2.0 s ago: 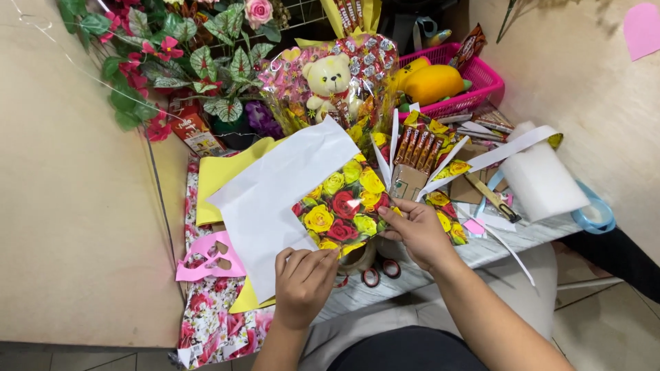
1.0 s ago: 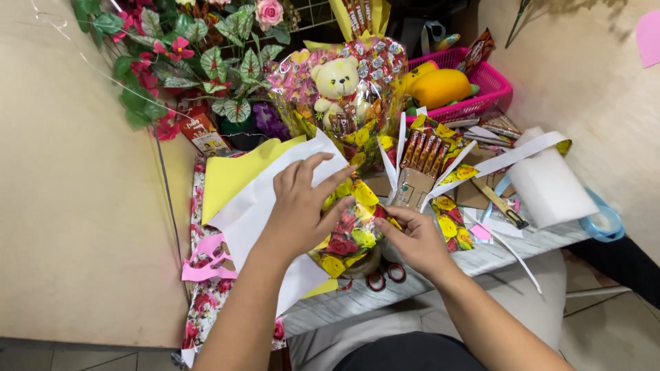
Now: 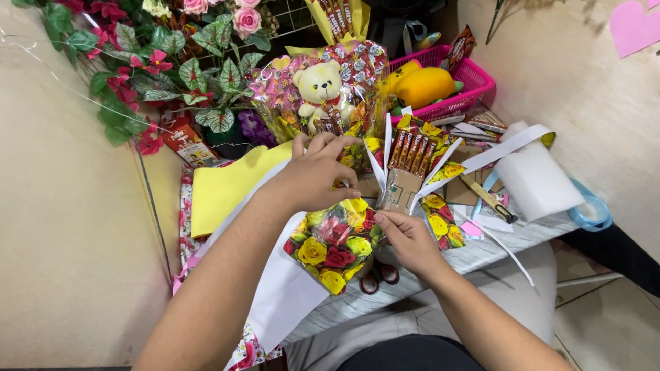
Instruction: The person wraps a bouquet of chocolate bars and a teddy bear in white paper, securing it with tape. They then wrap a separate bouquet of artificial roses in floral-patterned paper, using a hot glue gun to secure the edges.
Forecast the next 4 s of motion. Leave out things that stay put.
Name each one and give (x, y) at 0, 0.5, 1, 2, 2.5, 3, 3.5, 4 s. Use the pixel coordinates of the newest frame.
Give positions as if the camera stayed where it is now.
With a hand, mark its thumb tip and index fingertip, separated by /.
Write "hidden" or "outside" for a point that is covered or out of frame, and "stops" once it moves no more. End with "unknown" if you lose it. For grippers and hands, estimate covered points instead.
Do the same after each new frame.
yellow and red rose wrapping paper with white back: (304, 250) (302, 249) (302, 253) (306, 263) (306, 261) (292, 243) (287, 227) (287, 217)
left hand: (363, 194)/(358, 193) (350, 194)/(342, 182) (359, 197)/(356, 186) (357, 200)/(343, 188) (356, 195)/(334, 180) (418, 294)/(419, 284) (342, 245)/(342, 236) (332, 239)/(316, 230)
right hand: (380, 215)/(369, 212) (381, 217)/(369, 215) (378, 215)/(367, 215) (382, 217)/(369, 217) (379, 217)/(368, 214) (382, 207)/(376, 194) (381, 215)/(374, 204) (370, 222)/(366, 207)

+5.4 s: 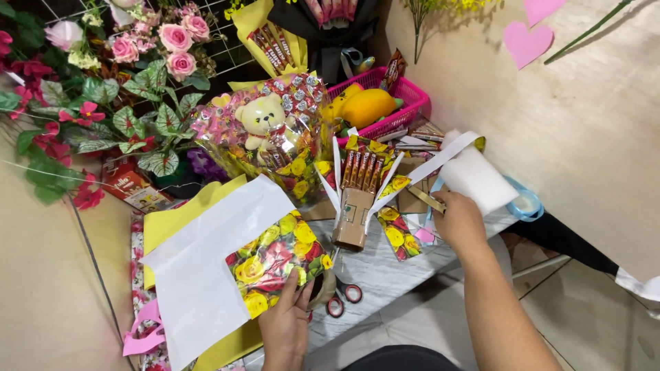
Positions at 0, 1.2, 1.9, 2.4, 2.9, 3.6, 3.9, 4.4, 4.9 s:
pale yellow utility knife: (430, 201) (451, 176) (348, 232) (329, 230) (339, 228) (349, 249) (358, 260) (357, 268) (337, 288)
right hand: (438, 211)/(433, 195) (448, 182)/(451, 174) (354, 245)/(342, 222) (343, 247)/(331, 243) (350, 235)/(346, 247) (353, 240)/(347, 262) (359, 258)/(360, 259) (364, 269)/(370, 265) (348, 285)/(353, 296)

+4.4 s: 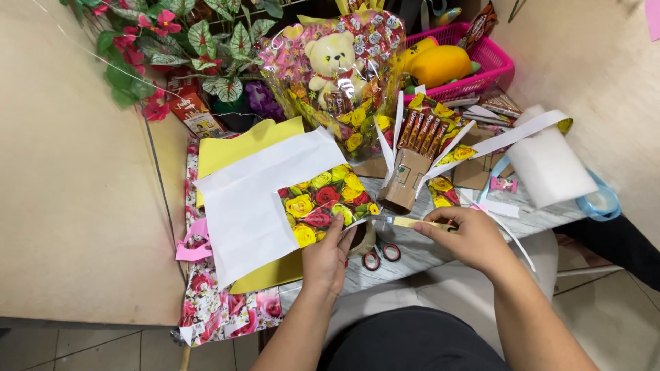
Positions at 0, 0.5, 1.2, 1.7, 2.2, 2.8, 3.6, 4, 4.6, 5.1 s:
yellow and red rose wrapping paper with white back: (283, 201) (274, 200) (281, 205) (276, 194) (275, 197) (275, 199) (275, 200) (275, 203) (272, 203) (278, 216)
pale yellow utility knife: (415, 224) (389, 239) (396, 237) (399, 235) (398, 235) (399, 234) (403, 234) (400, 232) (399, 236) (405, 252)
left hand: (341, 213)/(331, 206) (332, 220)/(327, 212) (342, 217)/(334, 210) (341, 211)/(331, 203) (339, 213)/(326, 203) (341, 214)/(325, 203) (339, 214)/(324, 204) (341, 217)/(323, 205) (337, 215)/(322, 203) (321, 249)/(327, 254)
right hand: (417, 228)/(422, 226) (396, 241)/(399, 252) (403, 239)/(399, 245) (405, 237)/(398, 235) (406, 237)/(398, 235) (407, 235)/(396, 234) (414, 235)/(405, 231) (408, 232)/(401, 229) (406, 236)/(397, 232) (413, 254)/(401, 255)

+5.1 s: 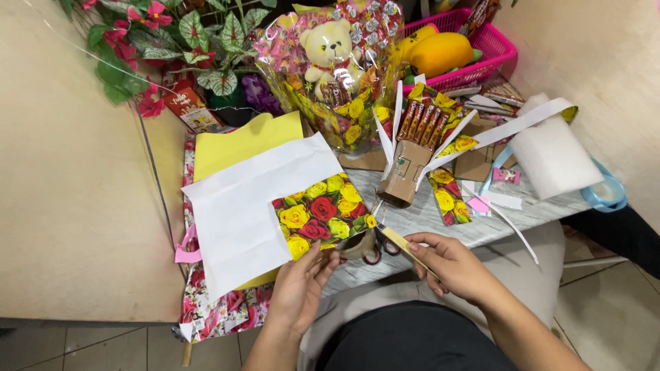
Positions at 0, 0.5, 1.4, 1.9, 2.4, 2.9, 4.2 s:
yellow and red rose wrapping paper with white back: (275, 211) (271, 213) (267, 224) (267, 225) (268, 225) (272, 229) (274, 229)
left hand: (319, 244)/(325, 249) (346, 215)/(339, 194) (356, 221)/(349, 195) (363, 224)/(354, 196) (359, 223)/(351, 197) (360, 227)/(352, 211) (364, 229)/(354, 199)

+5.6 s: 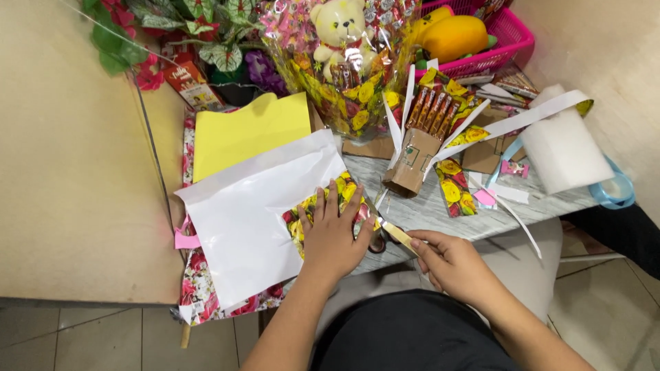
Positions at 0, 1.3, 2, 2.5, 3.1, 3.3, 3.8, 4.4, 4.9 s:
pale yellow utility knife: (405, 239) (405, 238) (406, 237) (403, 235) (399, 236) (400, 235) (398, 233) (396, 231) (393, 228)
left hand: (372, 216)/(360, 185) (370, 216)/(359, 186) (375, 229)/(362, 204) (361, 213)/(353, 193) (370, 220)/(355, 190) (370, 220)/(355, 189) (370, 220)/(355, 189) (370, 220)/(360, 191) (370, 220)/(361, 191)
right hand: (415, 244)/(401, 237) (418, 241)/(407, 235) (416, 240)/(408, 234) (414, 237)/(402, 236) (406, 236)/(398, 231) (409, 237)/(401, 232) (404, 234)/(396, 226) (404, 233)/(397, 226) (398, 230)/(390, 222)

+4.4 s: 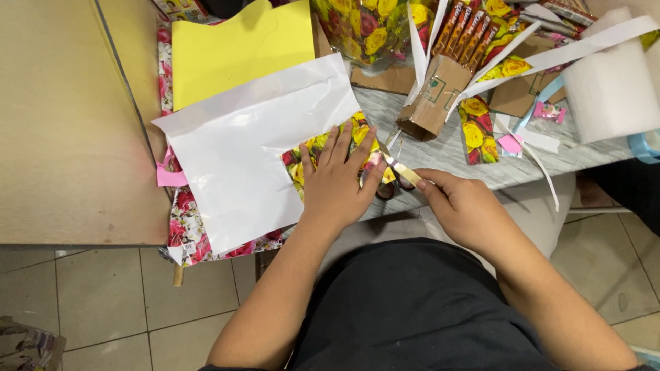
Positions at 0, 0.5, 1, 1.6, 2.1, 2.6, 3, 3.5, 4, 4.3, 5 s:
yellow and red rose wrapping paper with white back: (270, 150) (271, 150) (272, 151) (273, 154) (274, 153) (281, 161) stops
left hand: (383, 164)/(373, 129) (383, 163)/(374, 129) (385, 164)/(374, 129) (384, 165)/(371, 124) (386, 164)/(370, 126) (394, 174)/(370, 140) (383, 158)/(370, 141) stops
right hand: (423, 180)/(412, 172) (415, 177)/(405, 167) (418, 173)/(407, 165) (415, 170)/(403, 162) (418, 167)/(406, 160) (428, 179)/(418, 172) (426, 178)/(417, 173) (428, 180)/(419, 173) (425, 178)/(415, 169) (423, 177)/(414, 167) (422, 175)/(412, 164)

